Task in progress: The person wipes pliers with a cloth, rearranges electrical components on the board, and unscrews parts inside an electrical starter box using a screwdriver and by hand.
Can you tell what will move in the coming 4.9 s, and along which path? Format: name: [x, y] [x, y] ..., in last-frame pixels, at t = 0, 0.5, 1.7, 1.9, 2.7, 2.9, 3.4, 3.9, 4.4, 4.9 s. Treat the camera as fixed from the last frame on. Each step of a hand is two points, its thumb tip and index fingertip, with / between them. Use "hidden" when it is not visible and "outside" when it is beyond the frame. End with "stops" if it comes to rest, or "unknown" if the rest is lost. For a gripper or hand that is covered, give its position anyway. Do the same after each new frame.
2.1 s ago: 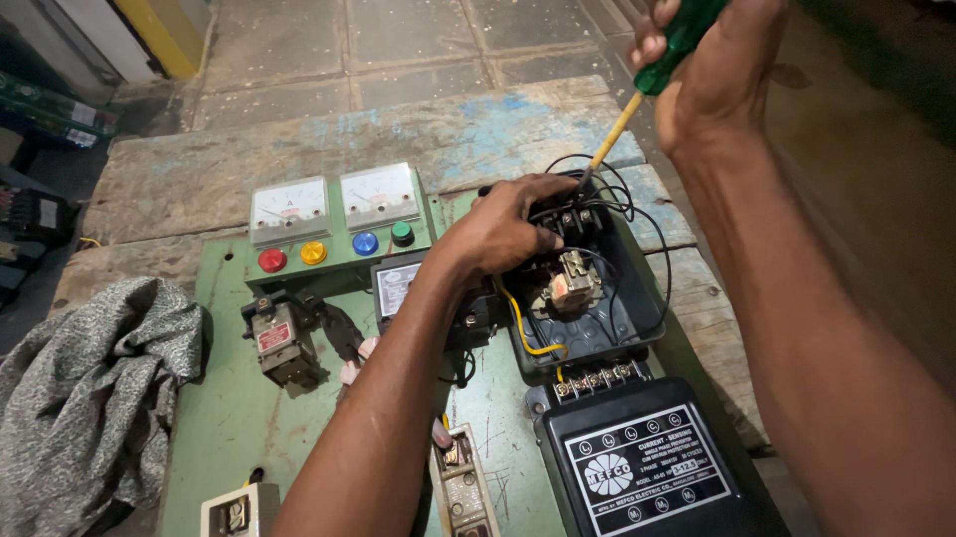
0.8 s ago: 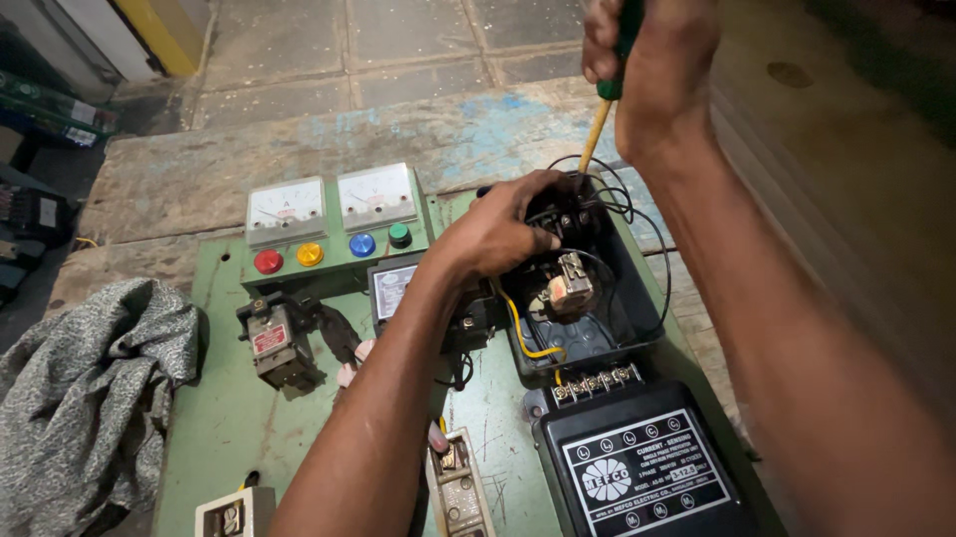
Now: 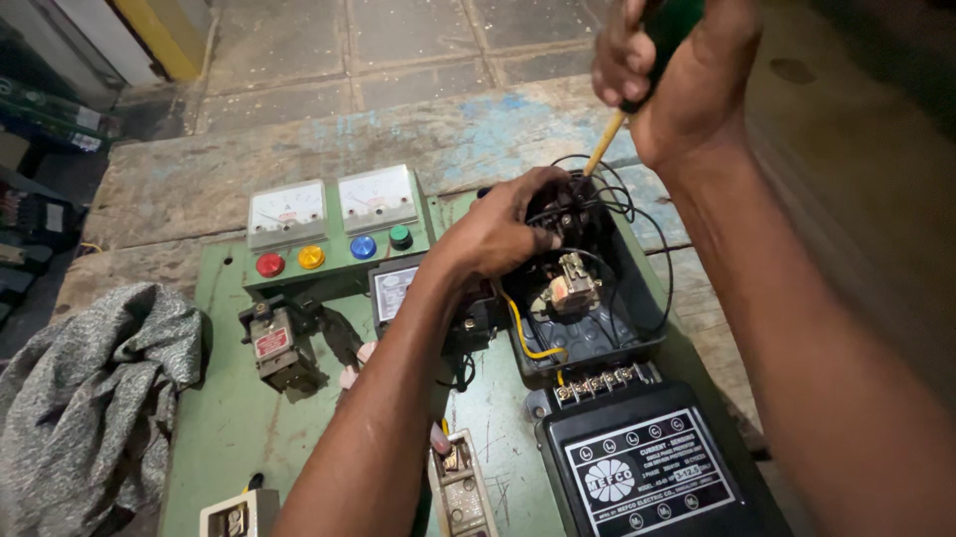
green-handled screwdriver with yellow shaft: [624, 109] [641, 104] [635, 118] [623, 115] [628, 119] [619, 127] [623, 113] [613, 114] [610, 127] [720, 215]
left hand: [550, 245]/[562, 180] [559, 211]/[558, 208] [553, 203]/[560, 185] [557, 205]/[560, 186] [555, 199]/[572, 186] [556, 201]/[571, 187] [560, 202]/[571, 188] [564, 202]/[570, 186] [557, 200]/[573, 185] [562, 206]/[560, 185]
right hand: outside/[647, 53] outside/[679, 44] outside/[683, 53] outside/[653, 35] outside/[652, 37] outside/[635, 40] outside/[630, 54] outside/[625, 23] outside/[625, 72] [596, 204]/[612, 187]

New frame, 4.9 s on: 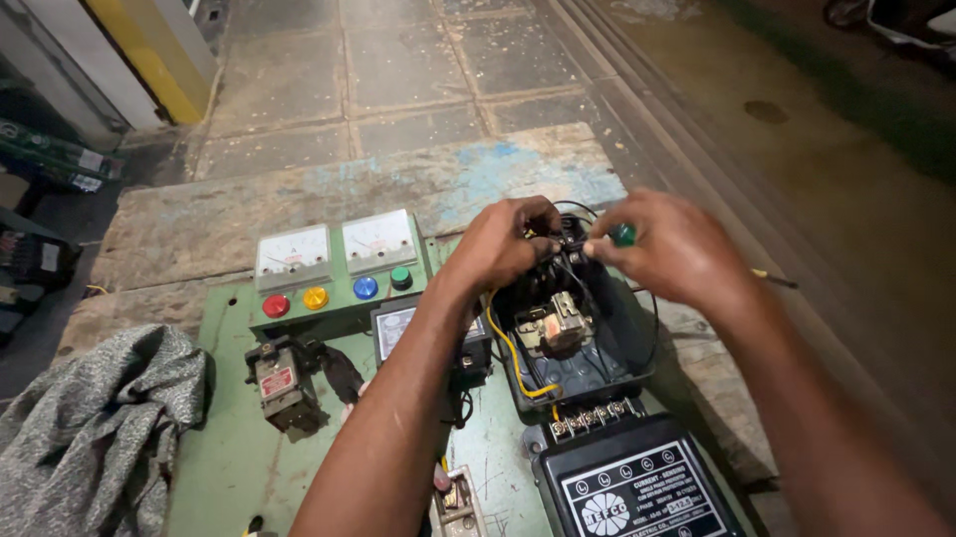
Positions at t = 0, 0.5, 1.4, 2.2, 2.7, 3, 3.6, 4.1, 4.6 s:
green-handled screwdriver with yellow shaft: [699, 258] [703, 263] [707, 267] [690, 185] [654, 157] [650, 158] [632, 169] [622, 170] [615, 159]
left hand: [553, 250]/[550, 230] [554, 250]/[552, 231] [551, 252]/[551, 233] [550, 251]/[566, 224] [554, 255]/[566, 238] [550, 255]/[559, 243] [550, 252]/[558, 244] [550, 251]/[556, 245] [549, 252]/[571, 229]
right hand: [585, 249]/[599, 233] [593, 261]/[597, 245] [609, 257]/[616, 249] [689, 65]/[687, 84] [698, 33]/[700, 65] [731, 34]/[694, 66] [732, 64]/[677, 92] [697, 68]/[662, 105] [673, 55]/[646, 88]

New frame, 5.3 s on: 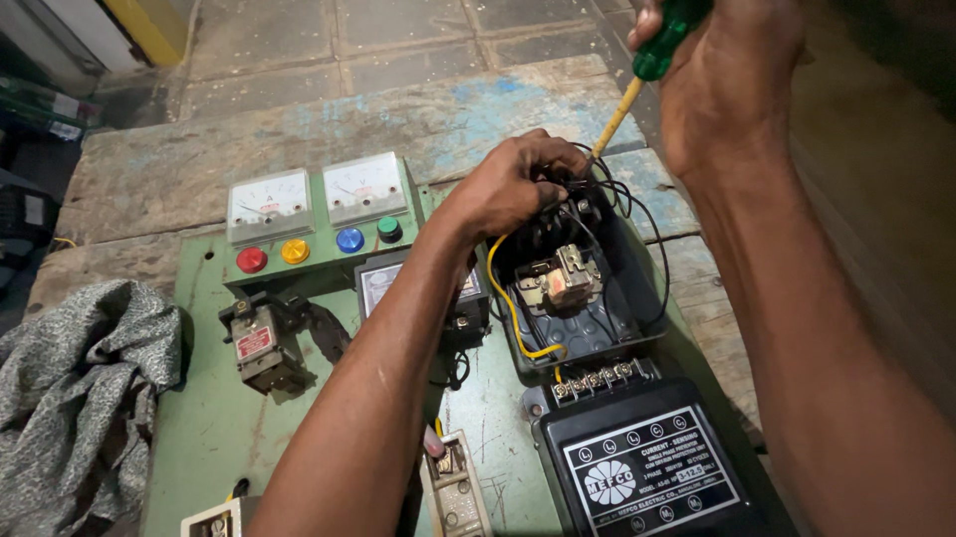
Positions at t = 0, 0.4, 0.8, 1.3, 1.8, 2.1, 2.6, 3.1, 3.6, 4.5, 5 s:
green-handled screwdriver with yellow shaft: [642, 76] [637, 78] [642, 75] [632, 80] [671, 87] [695, 105] [696, 101] [673, 109] [638, 88] [633, 84] [635, 104]
left hand: [562, 199]/[586, 172] [563, 196]/[582, 169] [562, 194]/[580, 171] [561, 197]/[581, 173] [559, 198]/[569, 186] [560, 197]/[571, 189] [559, 198]/[569, 191] [561, 198]/[569, 188] [562, 197]/[584, 171] stops
right hand: outside outside/[673, 10] outside/[672, 22] outside/[663, 40] outside/[730, 47] [887, 8]/[770, 71] outside/[773, 66] outside/[753, 76] outside/[700, 65] outside/[697, 67] outside/[670, 66]

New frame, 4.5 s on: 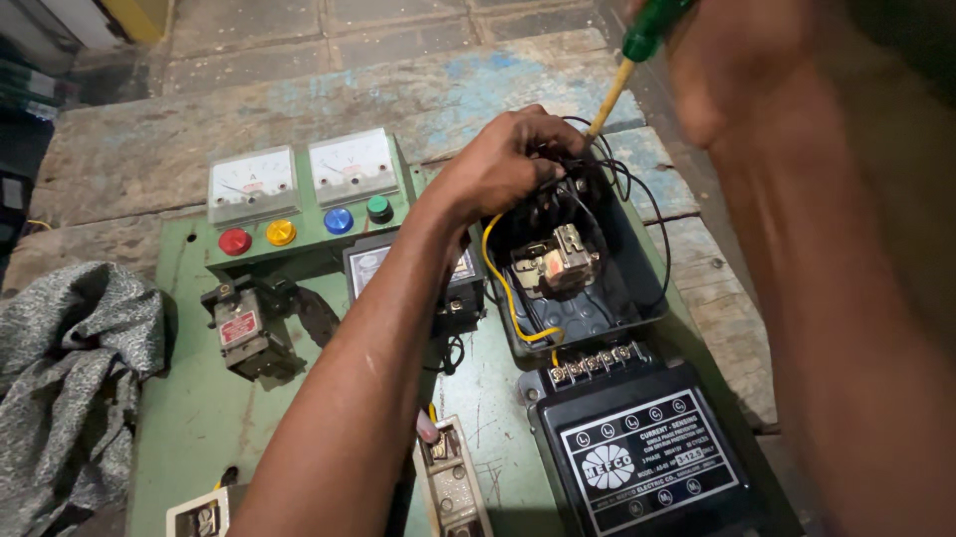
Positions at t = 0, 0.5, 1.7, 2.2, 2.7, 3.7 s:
green-handled screwdriver with yellow shaft: [633, 57] [636, 77] hidden hidden hidden [736, 140]
right hand: outside/[701, 37] outside/[673, 36] [609, 181]/[612, 172] [611, 171]/[613, 176] [619, 153]/[625, 148] outside

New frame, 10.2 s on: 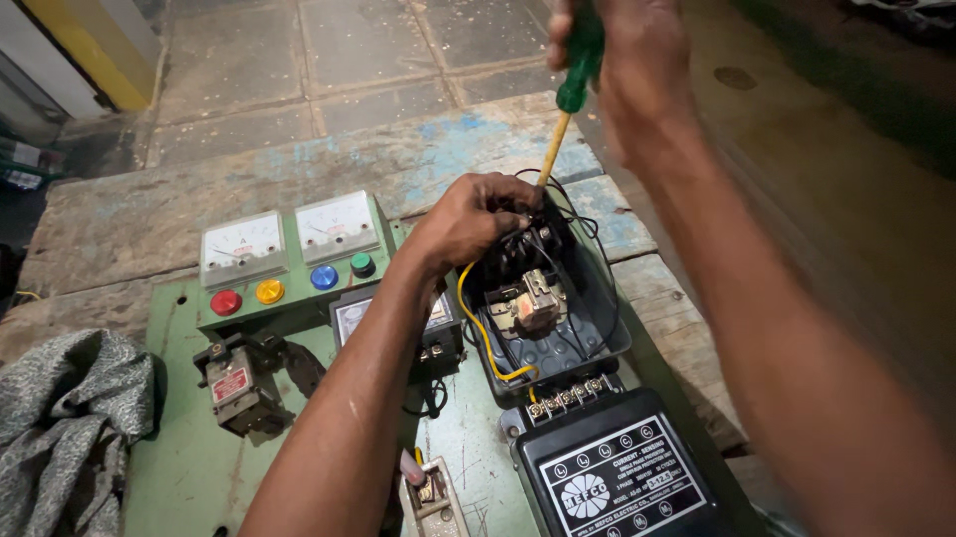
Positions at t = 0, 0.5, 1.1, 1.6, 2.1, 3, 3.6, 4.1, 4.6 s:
green-handled screwdriver with yellow shaft: [568, 109] [566, 111] [566, 112] [562, 120] [567, 119] [565, 118] [554, 122] [723, 23] [616, 284]
left hand: [522, 226]/[537, 204] [520, 226]/[536, 207] [520, 225]/[536, 198] [518, 227]/[535, 202] [518, 227]/[534, 202] [518, 226]/[533, 200] [520, 227]/[537, 205] [517, 218]/[530, 201] [487, 253]/[498, 237]
right hand: outside/[575, 4] [553, 48]/[569, 35] [557, 51]/[581, 35] [558, 64]/[589, 28] [565, 67]/[590, 27] [561, 56]/[582, 41] [545, 62]/[552, 30] [653, 51]/[668, 17] [549, 290]/[558, 271]

